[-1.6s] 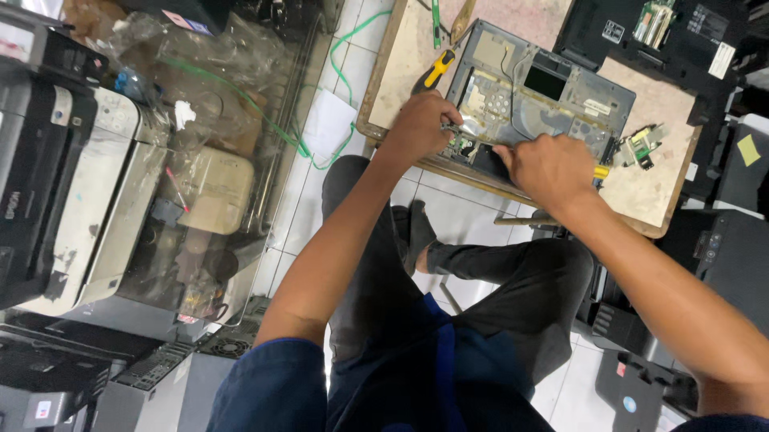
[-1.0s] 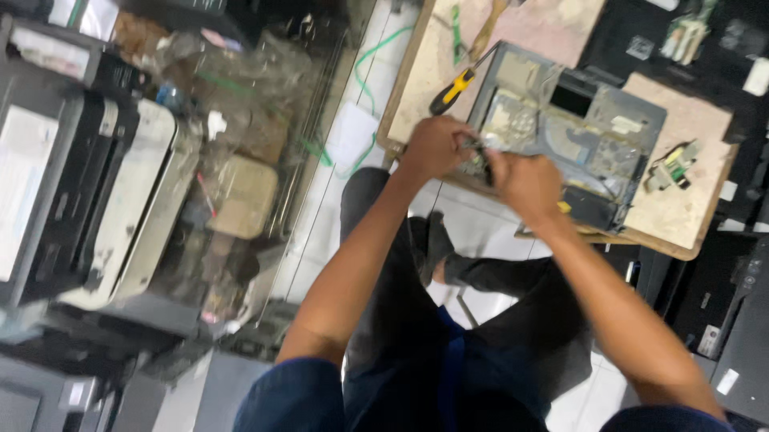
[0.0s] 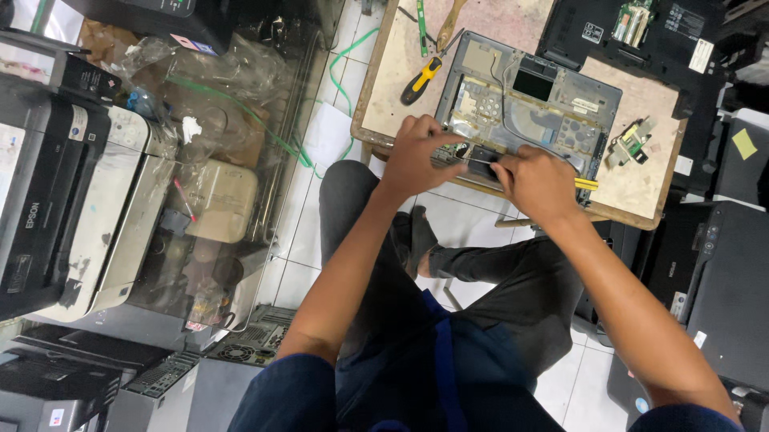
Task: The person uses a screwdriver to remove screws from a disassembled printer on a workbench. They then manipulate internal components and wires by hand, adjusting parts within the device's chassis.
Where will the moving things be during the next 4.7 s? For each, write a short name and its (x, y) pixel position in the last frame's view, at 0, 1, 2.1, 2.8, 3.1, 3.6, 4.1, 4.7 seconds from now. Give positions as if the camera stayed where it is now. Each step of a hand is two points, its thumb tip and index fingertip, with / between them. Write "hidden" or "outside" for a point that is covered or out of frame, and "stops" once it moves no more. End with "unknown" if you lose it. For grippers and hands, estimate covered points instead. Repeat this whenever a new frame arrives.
yellow-handled screwdriver with black stripes: (584, 184) (579, 202) (560, 210) (577, 197) (570, 197) (558, 206) (487, 151) hidden
left hand: (462, 163)/(462, 141) (463, 168)/(466, 159) (460, 169)/(465, 159) (459, 165)/(463, 153) (459, 164)/(464, 155) (458, 159)/(462, 155) (446, 160)/(449, 137) (432, 143)/(432, 130)
right hand: (498, 167)/(506, 174) (503, 174)/(497, 173) (495, 174)/(484, 172) (503, 171)/(488, 162) (501, 173)/(485, 164) (491, 175)/(480, 170) (485, 159)/(481, 148) (465, 163)/(469, 155)

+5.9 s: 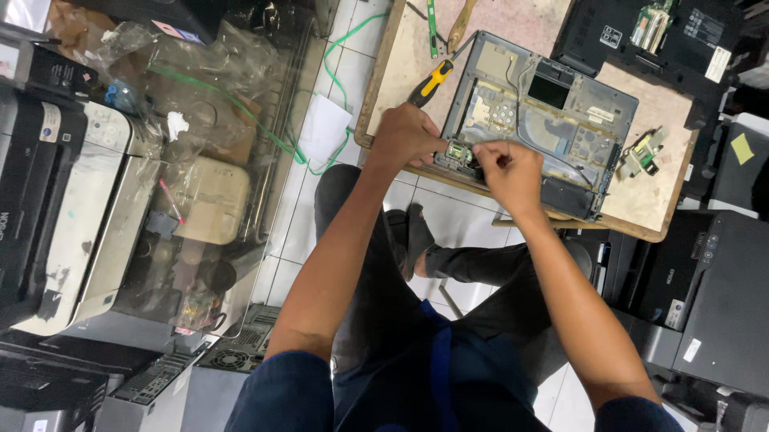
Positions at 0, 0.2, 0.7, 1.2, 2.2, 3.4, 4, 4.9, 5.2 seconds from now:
left hand: (448, 152)/(437, 141) (445, 152)/(437, 142) (443, 151)/(437, 142) (447, 151)/(437, 143) (449, 147)/(438, 134) (448, 147)/(438, 134) (477, 143)/(471, 125) (480, 134)/(470, 124) (477, 131)/(467, 123)
right hand: (477, 149)/(476, 148) (483, 140)/(483, 143) (482, 138)/(484, 140) (479, 141)/(481, 142) (478, 140)/(481, 140) (480, 139)/(482, 141) (482, 146)/(490, 148) (518, 148)/(516, 158) (502, 153)/(492, 156)

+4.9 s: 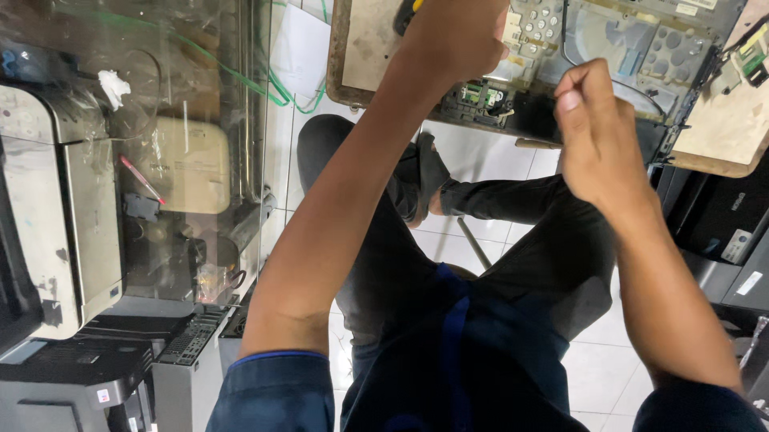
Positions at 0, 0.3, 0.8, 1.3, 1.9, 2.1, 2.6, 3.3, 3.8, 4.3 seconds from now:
gray disassembled laptop chassis: (585, 50) (585, 50) (585, 50) (585, 50) (585, 45) (578, 43) (592, 47) (698, 41) outside outside
left hand: (503, 52)/(488, 40) (498, 52)/(484, 43) (502, 51)/(481, 47) (493, 91)/(493, 64) (471, 120)/(497, 85) (482, 110)/(495, 105) (501, 127)/(515, 104) (611, 72)/(613, 5) outside outside
right hand: (567, 93)/(559, 99) (538, 94)/(522, 97) (502, 113)/(502, 108) (503, 113)/(509, 101) (649, 157)/(686, 133) (623, 180)/(688, 129) (682, 157)/(713, 129) outside outside outside

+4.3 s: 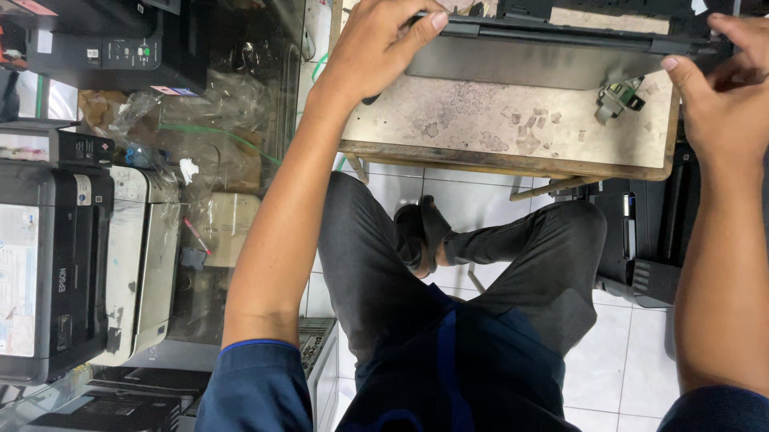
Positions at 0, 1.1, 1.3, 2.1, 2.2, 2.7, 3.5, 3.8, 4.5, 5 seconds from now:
yellow-handled screwdriver with black stripes: hidden (611, 60) (600, 64) (585, 157) (584, 167) (577, 211) (548, 190) hidden hidden hidden
gray disassembled laptop chassis: (559, 50) (591, 37) (596, 35) (553, 83) (525, 106) (498, 129) (503, 115) (500, 114) (506, 121) (506, 121)
left hand: (443, 18)/(442, 24) outside/(424, 6) outside (435, 71)/(445, 63) (431, 111)/(440, 95) (418, 187)/(424, 165) (439, 173)/(438, 162) (433, 161)/(434, 161) (436, 125)/(433, 133) (427, 129)/(424, 126)
right hand: (671, 56)/(712, 21) (486, 43)/(496, 11) (483, 37)/(496, 11) (487, 99)/(504, 87) (494, 129)/(508, 116) (479, 191)/(479, 179) (474, 180)/(472, 165) (468, 178)/(476, 153) (471, 153)/(464, 150) (448, 159)/(449, 164)

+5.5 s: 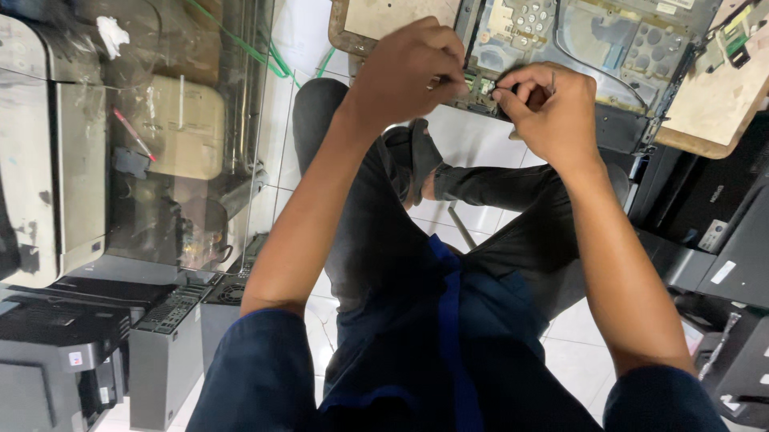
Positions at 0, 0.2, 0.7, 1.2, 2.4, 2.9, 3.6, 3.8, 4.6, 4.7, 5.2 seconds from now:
yellow-handled screwdriver with black stripes: hidden hidden (553, 101) hidden (629, 120) (645, 110) (598, 135) (597, 132) (620, 135) (616, 134) (604, 132)
left hand: (467, 84)/(457, 88) (468, 100)/(469, 78) (486, 52)/(466, 61) (475, 42)/(475, 43) (479, 43)/(481, 41) (475, 39)/(480, 44) (478, 33)/(469, 48) (477, 35)/(459, 51) (482, 39)/(471, 53) (484, 41)/(477, 50) (485, 40)/(478, 49)
right hand: (497, 91)/(498, 88) (498, 95)/(495, 89) (528, 90)/(531, 76) (492, 104)/(492, 93) (512, 74)/(507, 64) (510, 92)/(497, 90) (504, 96)/(501, 97) (499, 99)/(500, 104) (505, 104)/(529, 114) (506, 104)/(527, 118) (507, 102)/(522, 117)

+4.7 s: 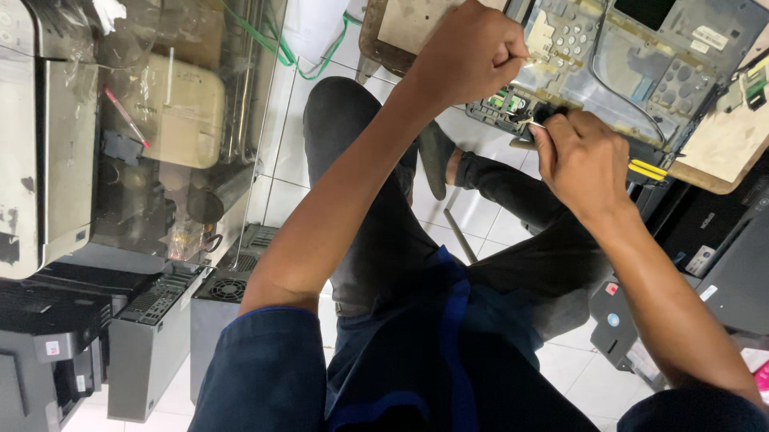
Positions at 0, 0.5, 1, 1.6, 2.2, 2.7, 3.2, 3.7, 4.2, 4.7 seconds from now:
yellow-handled screwdriver with black stripes: (644, 169) (633, 166) (643, 159) (632, 164) (656, 164) (674, 168) (675, 148) (683, 150) (664, 146) (677, 159)
right hand: (535, 126)/(554, 142) (536, 124)/(549, 140) (538, 126)/(552, 135) (537, 123)/(546, 133) (541, 127)/(555, 144) (562, 114)/(561, 112) (555, 111)/(552, 112) (562, 117)/(557, 120) (555, 115)/(549, 119) (555, 124)/(551, 119)

